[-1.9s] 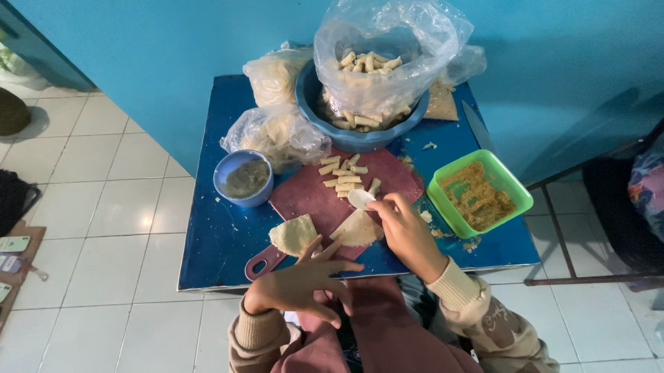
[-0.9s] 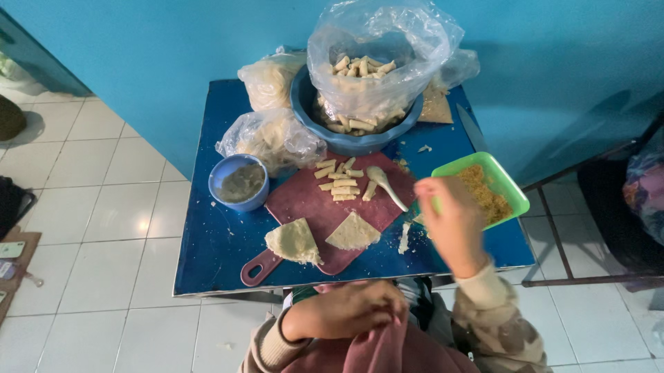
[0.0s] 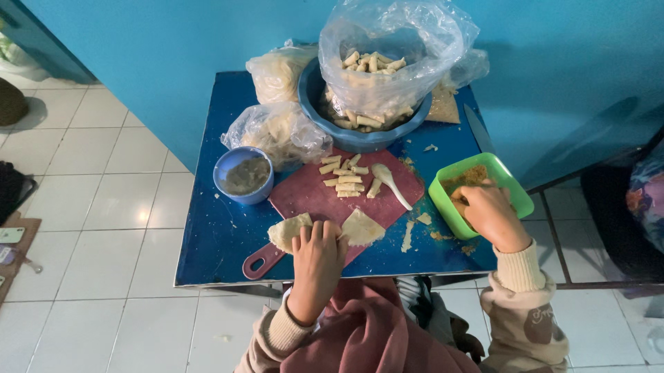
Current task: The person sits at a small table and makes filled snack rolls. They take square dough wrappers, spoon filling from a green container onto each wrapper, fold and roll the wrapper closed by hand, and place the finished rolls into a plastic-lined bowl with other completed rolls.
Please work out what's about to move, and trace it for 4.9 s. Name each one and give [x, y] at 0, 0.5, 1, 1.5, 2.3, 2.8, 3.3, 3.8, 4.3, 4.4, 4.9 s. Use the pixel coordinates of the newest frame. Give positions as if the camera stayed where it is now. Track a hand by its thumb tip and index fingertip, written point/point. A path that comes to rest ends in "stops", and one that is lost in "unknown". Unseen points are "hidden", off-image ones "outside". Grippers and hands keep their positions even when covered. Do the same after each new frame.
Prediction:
left hand: [344, 238]/[335, 235] [345, 234]/[337, 227] [342, 233]/[334, 230] [353, 240]/[340, 232] [351, 235]/[343, 229] [363, 241]/[351, 232] [359, 239]/[351, 230] [360, 239]/[350, 228] [352, 235]/[347, 229] [353, 233]/[348, 228] [354, 220]/[347, 215]
right hand: [452, 205]/[453, 201] [463, 186]/[465, 190] [352, 229]/[355, 224] [359, 239]/[357, 231] [370, 234]/[370, 225] [375, 231]/[382, 223] [365, 236]/[369, 219] [367, 241]/[365, 229] [362, 242]/[363, 229] [364, 234]/[363, 227] [366, 225]/[366, 217]

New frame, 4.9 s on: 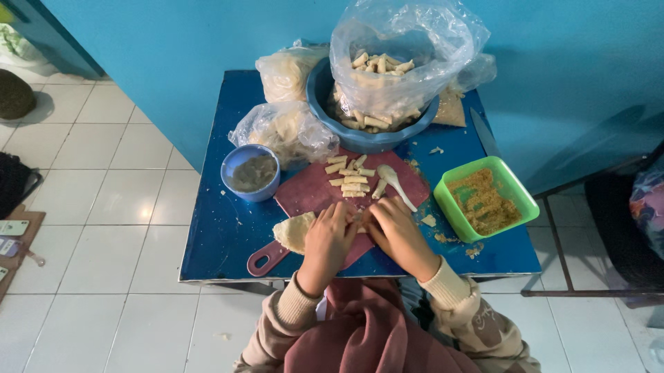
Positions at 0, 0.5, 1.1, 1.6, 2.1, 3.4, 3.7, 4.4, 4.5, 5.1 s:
white plastic spoon: [394, 182] [394, 182] [394, 182] [394, 182] [394, 182] [394, 182] [390, 178] [372, 208] [369, 209] [378, 210]
dough wrapper: [359, 221] [361, 219] [361, 216] [353, 208] [336, 177] stops
stack of dough wrappers: [294, 232] [294, 232] [294, 232] [301, 232] [308, 232] [294, 232] stops
left hand: [357, 221]/[351, 215] [354, 233]/[357, 218] [354, 217]/[350, 209] [319, 222]/[319, 214] [325, 252]/[318, 234] [358, 211]/[351, 214] [366, 234]/[363, 223] [356, 251]/[361, 229] stops
right hand: [369, 226]/[370, 218] [368, 236]/[365, 221] [369, 237]/[362, 221] [360, 218]/[356, 201] [347, 198]/[337, 182] [393, 199]/[390, 186] [395, 187]/[401, 170] [385, 219]/[382, 208] [383, 221]/[377, 209] [399, 219]/[387, 210]

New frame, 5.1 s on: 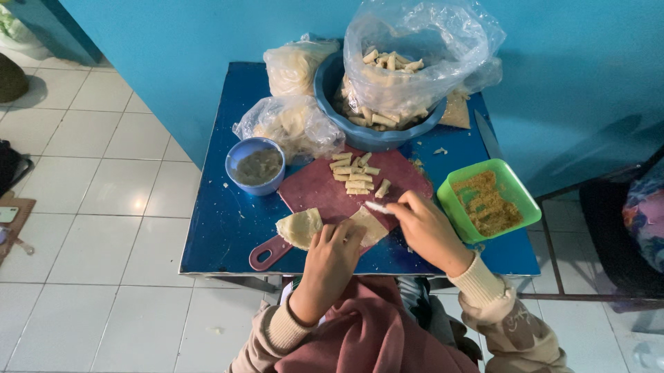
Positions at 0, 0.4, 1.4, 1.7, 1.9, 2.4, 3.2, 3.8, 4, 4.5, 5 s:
white plastic spoon: [381, 208] [375, 208] [392, 174] stops
left hand: [356, 247]/[363, 228] [357, 248]/[363, 227] [356, 247]/[364, 227] [351, 242]/[358, 226] [339, 234]/[337, 220] [346, 233]/[339, 229] [343, 232]/[339, 221] [358, 238]/[341, 227] [349, 233]/[341, 228] [351, 238]/[354, 227] [360, 233]/[357, 217]
right hand: [401, 218]/[389, 209] [393, 220]/[376, 210] [404, 197]/[400, 186] [469, 183]/[472, 178] [465, 209]/[455, 194] [462, 212]/[457, 206] [386, 214]/[390, 214] [362, 235]/[356, 224] [363, 233]/[363, 227] [380, 232]/[385, 227] [373, 227]/[376, 218]

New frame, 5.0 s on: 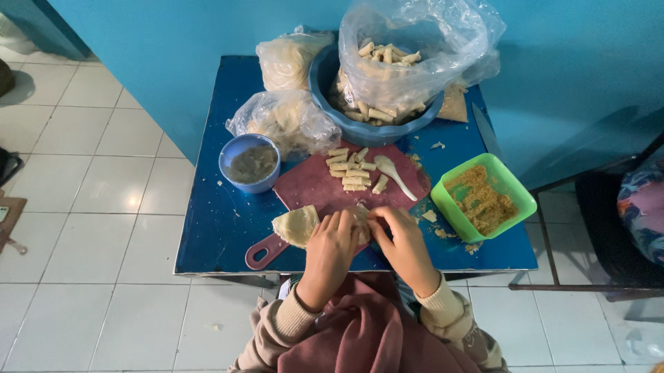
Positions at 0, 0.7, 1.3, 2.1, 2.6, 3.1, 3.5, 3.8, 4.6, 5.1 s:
dough wrapper: [361, 223] [359, 223] [359, 217] [360, 214] [360, 212] [360, 210] [357, 204] [355, 202] [319, 175] [319, 175]
stack of dough wrappers: [295, 225] [295, 225] [295, 225] [295, 225] [295, 225] [295, 225] [295, 225] [295, 225] [306, 229] [308, 229]
left hand: [357, 229]/[354, 213] [349, 238]/[350, 227] [357, 222]/[352, 219] [353, 231]/[356, 219] [355, 216]/[357, 208] [350, 227]/[354, 208] [341, 222]/[346, 200] [302, 223]/[308, 205] [316, 237]/[317, 226] [312, 234]/[316, 227]
right hand: [370, 223]/[373, 214] [360, 244]/[362, 225] [367, 224]/[365, 218] [367, 230]/[368, 221] [369, 221]/[367, 210] [372, 243]/[365, 215] [376, 217]/[359, 193] [360, 208]/[359, 199] [331, 233]/[328, 217] [329, 240]/[322, 232]

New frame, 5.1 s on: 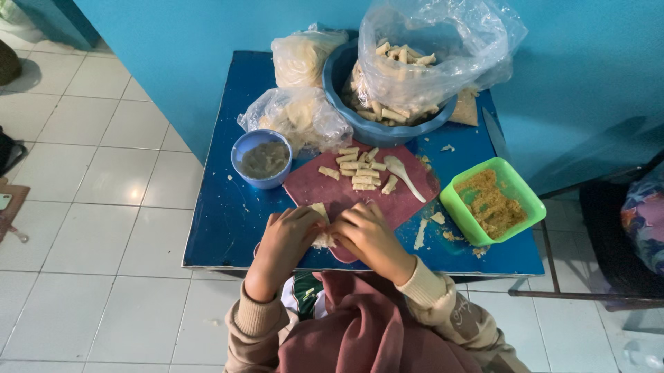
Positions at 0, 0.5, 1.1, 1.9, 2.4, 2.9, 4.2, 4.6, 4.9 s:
white plastic spoon: [402, 174] [402, 174] [402, 174] [402, 174] [402, 174] [400, 173] [382, 204] [378, 209] [386, 200]
dough wrapper: hidden hidden [317, 222] [271, 190] [274, 191] [365, 219] stops
stack of dough wrappers: [320, 226] [319, 226] [317, 229] [311, 225] [310, 226] [304, 222] stops
left hand: [319, 232]/[323, 225] [321, 231]/[319, 216] [313, 219]/[312, 215] [250, 191]/[249, 185] [257, 185]/[257, 179] [346, 225]/[358, 211] [356, 245]/[367, 232] stops
right hand: [335, 239]/[328, 230] [326, 227]/[326, 218] [330, 232]/[331, 222] [334, 239]/[328, 229] [339, 238]/[334, 221] [406, 190]/[409, 169] [408, 219]/[389, 204] [387, 220]/[377, 211] [396, 216]/[384, 201]

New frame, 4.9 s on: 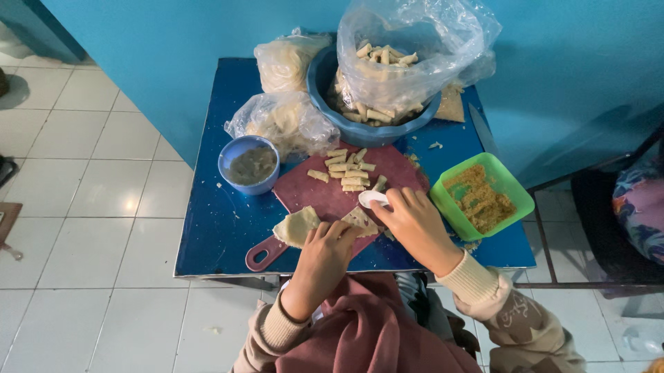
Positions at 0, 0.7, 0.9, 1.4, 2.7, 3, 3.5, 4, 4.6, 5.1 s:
white plastic spoon: [377, 200] [365, 198] [365, 199] [370, 211] [394, 172] stops
torn strip of dough: [411, 235] [411, 235] [411, 235] [411, 235] [411, 235] [406, 236] [398, 239] [391, 242] [362, 224] hidden
left hand: [351, 245]/[361, 229] [352, 246]/[362, 229] [353, 246]/[363, 229] [352, 246]/[362, 229] [342, 243]/[354, 228] [340, 242]/[354, 227] [353, 251]/[376, 222] [353, 247]/[375, 223] [336, 253]/[346, 233] [365, 234]/[356, 224]
right hand: [388, 215]/[375, 201] [380, 213]/[372, 197] [380, 215]/[372, 196] [382, 225]/[364, 213] [402, 198]/[405, 192] [390, 238]/[395, 226] [388, 241]/[391, 230] [396, 245]/[394, 239] [363, 226]/[368, 219] [368, 221]/[372, 214]

